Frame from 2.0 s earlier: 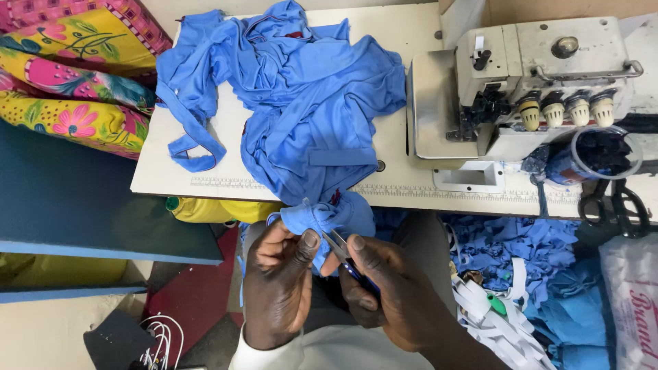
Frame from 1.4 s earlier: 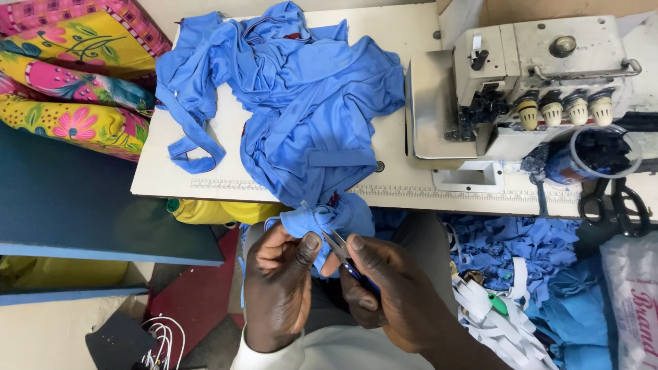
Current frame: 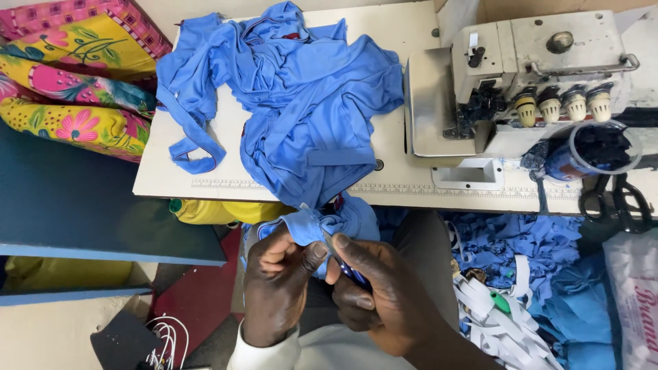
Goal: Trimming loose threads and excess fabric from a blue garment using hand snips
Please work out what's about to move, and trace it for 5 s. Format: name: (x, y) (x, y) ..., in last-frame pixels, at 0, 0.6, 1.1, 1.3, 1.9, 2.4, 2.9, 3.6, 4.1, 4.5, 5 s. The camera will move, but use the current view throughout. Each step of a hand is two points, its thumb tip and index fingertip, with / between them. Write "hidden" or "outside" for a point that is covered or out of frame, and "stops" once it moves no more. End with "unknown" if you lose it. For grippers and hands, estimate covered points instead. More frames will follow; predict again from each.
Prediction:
blue garment: (311, 225) (322, 225) (314, 221) (314, 221) (314, 221) (316, 221) (315, 225) (324, 227) (319, 222) (318, 222) (309, 228)
blue-handled thread snips: (344, 265) (334, 247) (349, 264) (348, 265) (347, 264) (349, 263) (351, 262) (341, 260) (343, 264) (342, 263) (351, 263)
left hand: (327, 245)/(329, 244) (311, 237)/(318, 226) (311, 233)/(319, 232) (311, 235)/(319, 225) (310, 235)/(319, 230) (313, 235)/(323, 230) (326, 241)/(335, 239) (298, 223)/(307, 200) (306, 231)/(306, 236) (311, 234)/(313, 225) (325, 242)/(325, 243)
right hand: (342, 239)/(333, 278) (338, 245)/(344, 278) (352, 241)/(331, 278) (351, 245)/(323, 277) (351, 244)/(323, 274) (354, 244)/(326, 275) (353, 237)/(334, 280) (349, 252)/(341, 288) (351, 244)/(318, 274) (349, 242)/(322, 277) (350, 240)/(338, 284)

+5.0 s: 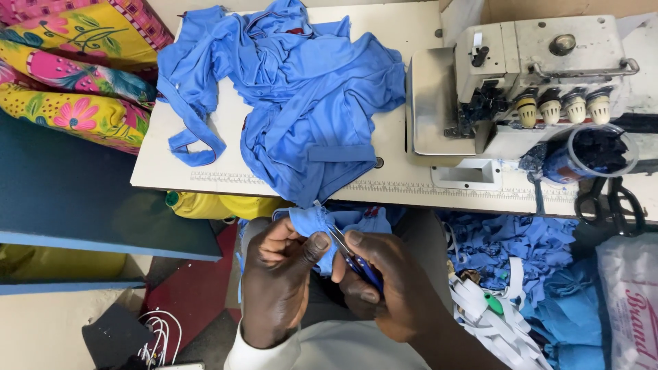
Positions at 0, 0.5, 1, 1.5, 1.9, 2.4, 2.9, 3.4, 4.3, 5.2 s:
blue garment: (311, 221) (314, 225) (319, 221) (317, 222) (315, 224) (322, 213) (320, 215) (319, 217) (328, 218) (308, 216)
blue-handled thread snips: (352, 257) (355, 267) (351, 261) (351, 263) (353, 259) (350, 252) (358, 256) (350, 261) (323, 258) (347, 259)
left hand: (328, 235)/(327, 236) (333, 246)/(334, 236) (322, 233)/(329, 229) (322, 233)/(323, 239) (335, 236)/(341, 243) (327, 233)/(327, 221) (316, 225)/(328, 221) (316, 230)/(326, 222) (320, 239)/(332, 224) (312, 227)/(322, 225)
right hand: (352, 234)/(338, 278) (340, 240)/(350, 283) (352, 236)/(341, 285) (354, 240)/(334, 282) (353, 233)/(340, 280) (352, 233)/(344, 277) (371, 235)/(338, 276) (361, 240)/(333, 280) (328, 254)/(335, 285) (356, 235)/(333, 272)

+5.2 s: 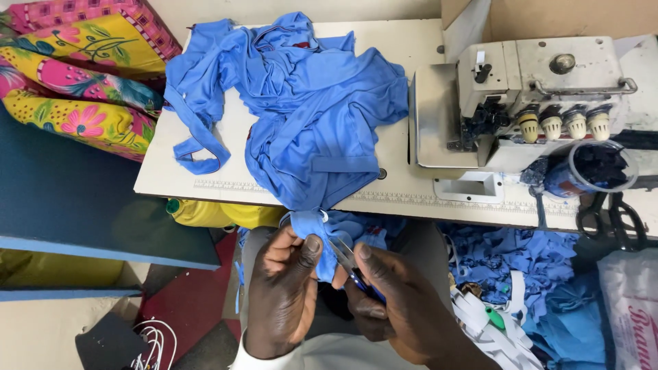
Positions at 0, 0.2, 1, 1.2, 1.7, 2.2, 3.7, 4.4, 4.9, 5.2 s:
blue garment: (315, 226) (315, 227) (320, 233) (327, 234) (322, 230) (318, 227) (314, 231) (316, 231) stops
left hand: (318, 238)/(327, 236) (318, 239)/(327, 237) (330, 249)/(341, 243) (343, 248)/(352, 248) (308, 233)/(312, 209) (310, 238)/(320, 216) (325, 247)/(330, 237) (322, 246)/(328, 232) (327, 250)/(332, 244) (328, 250)/(335, 243)
right hand: (361, 246)/(338, 283) (359, 250)/(337, 285) (357, 251)/(342, 294) (354, 240)/(346, 285) (354, 261)/(324, 285) (353, 246)/(322, 279) (349, 241)/(348, 279) (361, 250)/(338, 286) (362, 246)/(340, 283) (353, 245)/(349, 283)

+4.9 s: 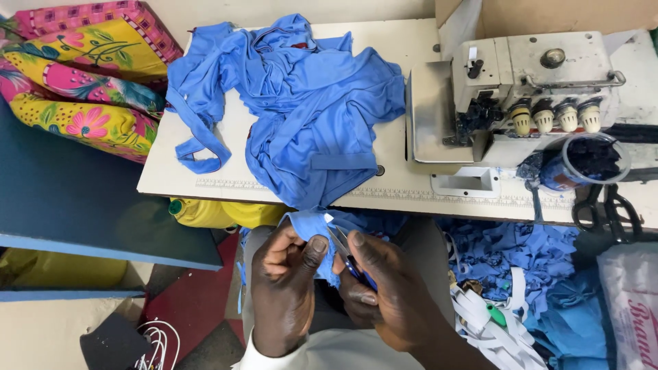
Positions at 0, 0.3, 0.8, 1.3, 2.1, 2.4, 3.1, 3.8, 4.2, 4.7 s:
blue garment: (314, 224) (315, 225) (313, 218) (311, 223) (312, 225) (329, 233) (335, 243) (317, 215) stops
blue-handled thread snips: (350, 260) (349, 256) (344, 263) (342, 261) (343, 259) (385, 236) (373, 240) (349, 250) stops
left hand: (324, 238)/(329, 233) (324, 239)/(332, 232) (307, 231)/(309, 221) (311, 238)/(313, 219) (313, 242)/(315, 228) (323, 241)/(323, 232) (325, 234)/(326, 231) (306, 226)/(312, 211) stops
right hand: (358, 235)/(337, 272) (350, 235)/(346, 272) (357, 246)/(331, 278) (352, 237)/(358, 301) (352, 235)/(356, 297) (406, 221)/(359, 254) (344, 245)/(348, 245) (362, 235)/(333, 265) stops

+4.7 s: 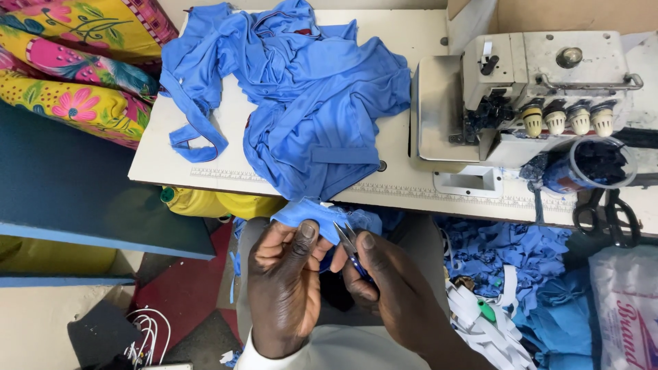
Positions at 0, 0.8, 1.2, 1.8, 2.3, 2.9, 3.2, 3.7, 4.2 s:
blue-handled thread snips: (353, 253) (363, 261) (352, 259) (352, 258) (353, 256) (359, 268) (351, 267) stops
left hand: (310, 228)/(316, 210) (320, 233)/(323, 215) (325, 236)/(327, 218) (324, 236)/(327, 220) (328, 238)/(331, 221) (322, 234)/(328, 234) (323, 242)/(328, 234) (328, 240)/(333, 232) (331, 242)/(339, 249)
right hand: (368, 239)/(335, 271) (377, 247)/(333, 274) (368, 246)/(322, 270) (367, 242)/(328, 274) (367, 240)/(330, 271) (376, 255)/(335, 283) (368, 250)/(321, 277) (366, 242)/(366, 308) (364, 243)/(369, 313)

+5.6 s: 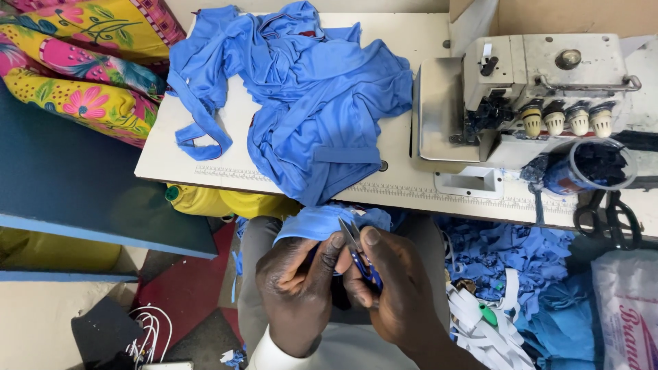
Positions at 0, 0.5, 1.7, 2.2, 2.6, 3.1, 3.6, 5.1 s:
blue-handled thread snips: (357, 252) (377, 228) (354, 248) (355, 246) (373, 256) (358, 258) (353, 252) (377, 217)
left hand: (336, 233)/(345, 255) (350, 239)/(353, 237) (316, 222)/(322, 216) (322, 225)/(327, 212) (337, 231)/(345, 227) (329, 231)/(332, 216) (326, 233)/(330, 218) (318, 230)/(329, 225)
right hand: (368, 233)/(341, 275) (353, 228)/(357, 219) (367, 235)/(329, 270) (368, 232)/(360, 284) (386, 239)/(354, 275) (371, 241)/(329, 272) (367, 237)/(330, 267) (358, 222)/(364, 237)

